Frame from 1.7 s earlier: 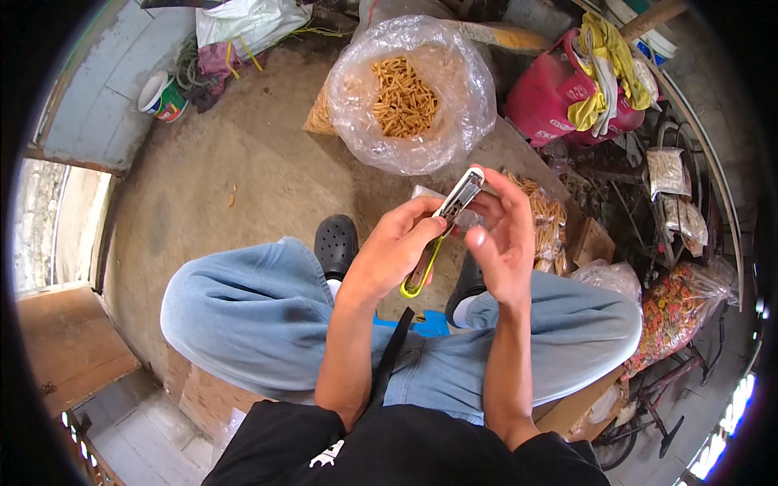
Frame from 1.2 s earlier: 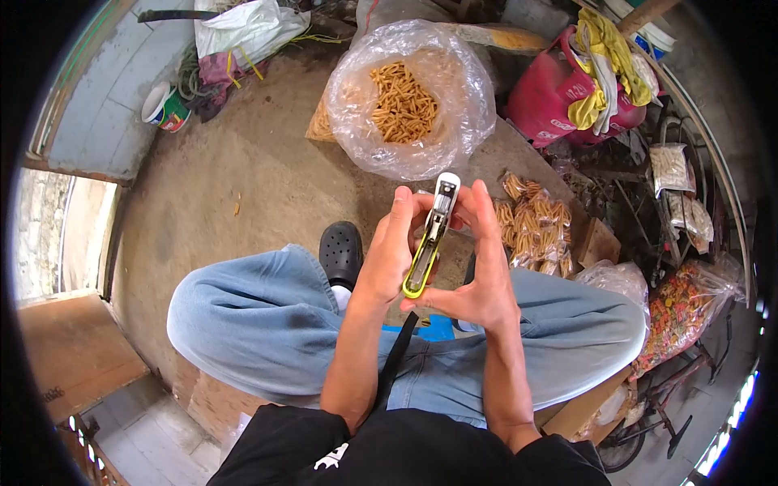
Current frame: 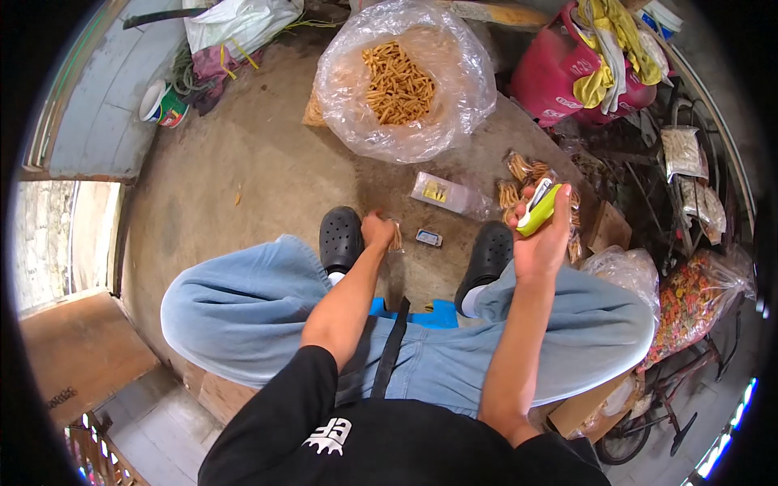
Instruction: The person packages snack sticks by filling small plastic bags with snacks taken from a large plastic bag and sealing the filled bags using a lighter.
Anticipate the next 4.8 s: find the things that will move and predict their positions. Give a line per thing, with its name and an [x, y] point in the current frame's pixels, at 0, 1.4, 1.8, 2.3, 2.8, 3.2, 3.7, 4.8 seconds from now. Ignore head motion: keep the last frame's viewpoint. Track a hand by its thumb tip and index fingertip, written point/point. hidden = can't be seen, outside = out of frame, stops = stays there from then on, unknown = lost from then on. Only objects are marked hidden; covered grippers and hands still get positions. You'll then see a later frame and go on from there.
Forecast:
green and white stapler: [539, 207] [480, 197] [493, 207] [484, 209] [478, 221] [483, 208] [490, 205] [508, 251]
small clear snack bag: [395, 238] [426, 216] [437, 233] [430, 237] [434, 237] [431, 239] [437, 229] [460, 240]
left hand: [385, 218]/[379, 213] [434, 178]/[432, 173] [422, 203]/[427, 198] [432, 206]/[431, 197] [435, 212]/[433, 203] [435, 214]/[436, 207] [442, 204]/[446, 204] [457, 240]/[465, 202]
right hand: [571, 189]/[547, 186] [458, 182]/[452, 182] [458, 206]/[461, 201] [448, 208]/[451, 206] [459, 189]/[450, 195] [447, 213]/[450, 207] [453, 201]/[455, 196] [484, 281]/[505, 221]

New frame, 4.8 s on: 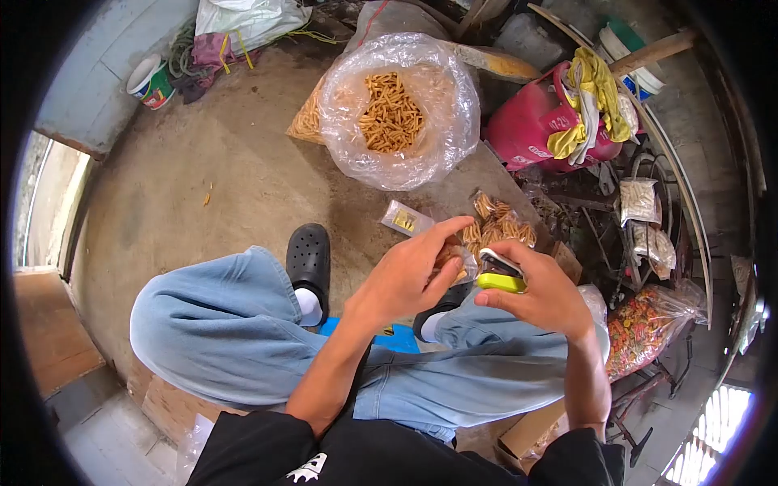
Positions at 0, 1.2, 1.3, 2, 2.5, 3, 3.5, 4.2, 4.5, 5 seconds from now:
green and white stapler: [500, 273] [481, 261] [488, 257] [497, 241] [529, 225] [508, 243] [406, 252] [408, 259] stops
left hand: [454, 262]/[465, 230] [453, 250]/[463, 230] [450, 241]/[458, 222] [463, 249]/[468, 233] [315, 215]/[302, 164] [101, 283]/[105, 198] [381, 239]/[373, 235] [417, 262]/[415, 226] [419, 268]/[422, 229] [421, 247]/[403, 209]
right hand: [481, 296]/[496, 249] [463, 284]/[469, 250] [468, 285]/[471, 244] [469, 246]/[474, 246] [523, 229]/[525, 223] [506, 246]/[514, 243] [405, 260]/[415, 245] [436, 229]/[455, 226] [435, 226]/[440, 229] [434, 223]/[431, 224]

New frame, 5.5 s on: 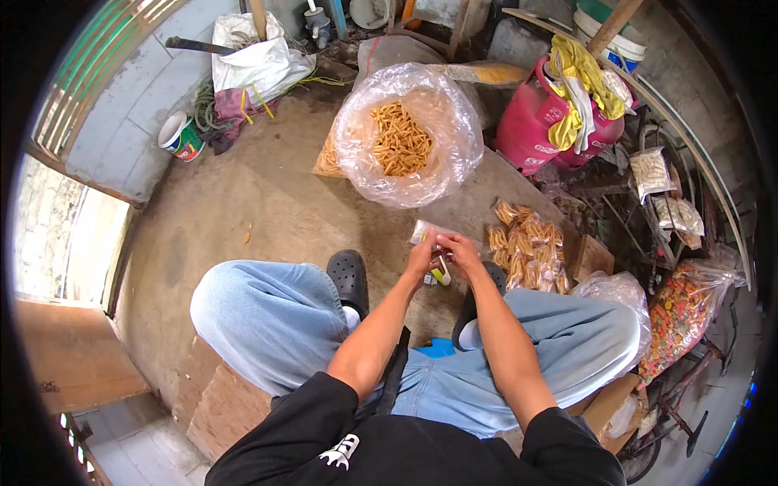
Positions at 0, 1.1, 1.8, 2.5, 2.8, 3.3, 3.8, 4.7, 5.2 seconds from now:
small clear snack bag: [438, 244] [429, 192] [411, 190] [393, 195] [387, 188] [389, 185] [394, 171] [405, 158] [397, 164]
pinch of snack sticks: hidden hidden hidden hidden hidden [386, 150] [428, 149] [424, 165] [386, 173]
left hand: [433, 233]/[439, 240] [397, 177]/[399, 203] [396, 168]/[404, 193] [385, 187]/[390, 188] [387, 183]/[391, 185] [388, 179]/[390, 183] [382, 165]/[390, 168] [407, 157]/[420, 158] [400, 168]/[413, 164]
right hand: [440, 235]/[437, 238] [468, 172]/[453, 189] [424, 190]/[425, 180] [414, 177]/[412, 178] [387, 149]/[383, 144] [384, 151]/[387, 147] [441, 154]/[438, 147] [440, 171]/[439, 160] [413, 190]/[412, 178]

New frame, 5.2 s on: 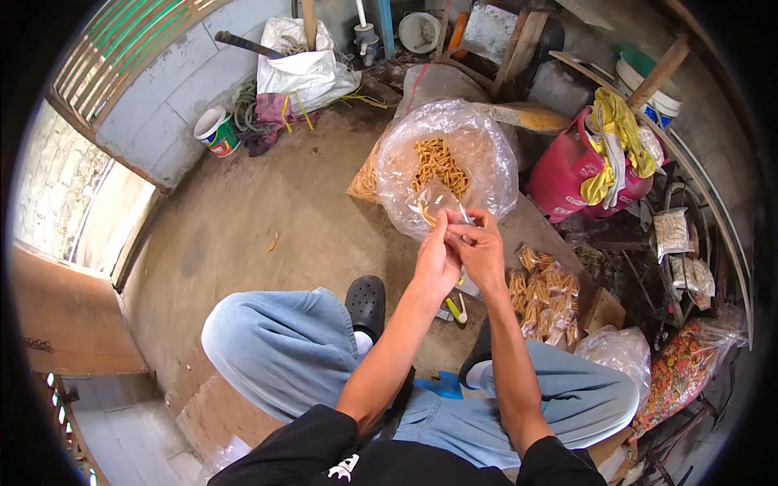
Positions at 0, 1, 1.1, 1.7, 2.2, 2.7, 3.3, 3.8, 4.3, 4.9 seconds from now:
small clear snack bag: [439, 208] [431, 243] [430, 242] [430, 230] [427, 207] [449, 209] [451, 212] [454, 222] [449, 216] [436, 208]
pinch of snack sticks: hidden hidden hidden [446, 185] [500, 203] [501, 221] [487, 216] [461, 221] [457, 217] hidden
left hand: [441, 213]/[454, 210] [420, 239]/[431, 233] [420, 240]/[430, 233] [414, 226]/[425, 226] [404, 200]/[415, 201] [413, 196]/[430, 199] [413, 201]/[428, 200] [420, 201]/[442, 200] [439, 202]/[435, 194] [438, 202]/[446, 196]
right hand: [450, 236]/[451, 224] [420, 194]/[423, 181] [420, 193]/[423, 183] [455, 182]/[455, 181] [523, 198]/[521, 191] [525, 227]/[526, 213] [513, 229]/[519, 216] [490, 231]/[492, 217] [486, 232]/[486, 222] [466, 238]/[460, 217]

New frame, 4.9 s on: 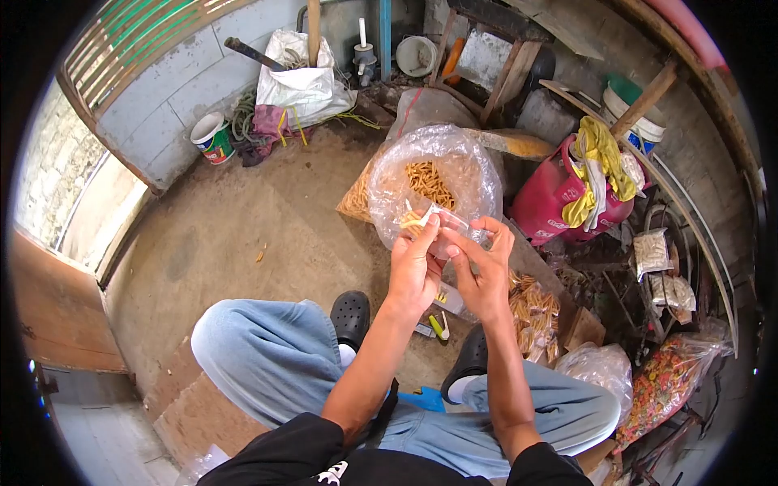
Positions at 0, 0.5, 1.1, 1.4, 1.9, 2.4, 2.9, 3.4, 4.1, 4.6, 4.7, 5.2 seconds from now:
small clear snack bag: [428, 225] [419, 239] [417, 253] [414, 239] [411, 227] [429, 218] [454, 217] [447, 218] [456, 235] [458, 236] [457, 234] [383, 229]
pinch of snack sticks: hidden hidden hidden hidden [431, 203] [491, 221] [461, 221] hidden hidden hidden hidden hidden
left hand: [430, 219]/[437, 214] [420, 223]/[434, 224] [410, 242]/[418, 246] [409, 235]/[412, 237] [394, 222]/[409, 222] [404, 210]/[416, 205] [430, 215]/[440, 208] [447, 221]/[441, 208] [458, 237]/[459, 225] [450, 228]/[455, 225] [438, 222]/[447, 220] [360, 216]/[374, 214]
right hand: [455, 253]/[450, 233] [438, 249]/[438, 234] [434, 221]/[434, 218] [415, 211]/[419, 207] [437, 204]/[438, 204] [517, 222]/[514, 216] [485, 232]/[489, 224] [478, 228]/[478, 215] [487, 232]/[483, 217] [484, 236]/[481, 218] [495, 232]/[490, 214] [452, 219]/[451, 217]

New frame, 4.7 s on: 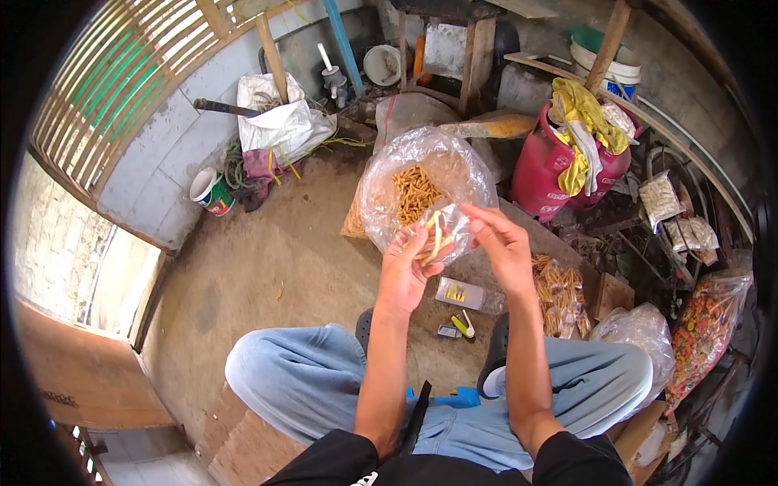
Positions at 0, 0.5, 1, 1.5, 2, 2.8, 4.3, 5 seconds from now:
small clear snack bag: [438, 237] [377, 246] [394, 247] [388, 247] [408, 237] [422, 245] [368, 240] [365, 228]
pinch of snack sticks: hidden hidden hidden [431, 214] [466, 189] [470, 221] hidden hidden
left hand: [418, 230]/[427, 226] [352, 239]/[365, 233] [376, 235]/[386, 237] [366, 234]/[379, 234] [378, 223]/[394, 220] [388, 230]/[405, 227] [362, 239]/[360, 227] [362, 232]/[356, 220]
right hand: [473, 226]/[465, 209] [447, 219]/[446, 217] [416, 228]/[419, 222] [428, 217]/[429, 218] [467, 204]/[464, 198] [493, 228]/[497, 213] [439, 216]/[438, 213] [421, 238]/[423, 235]

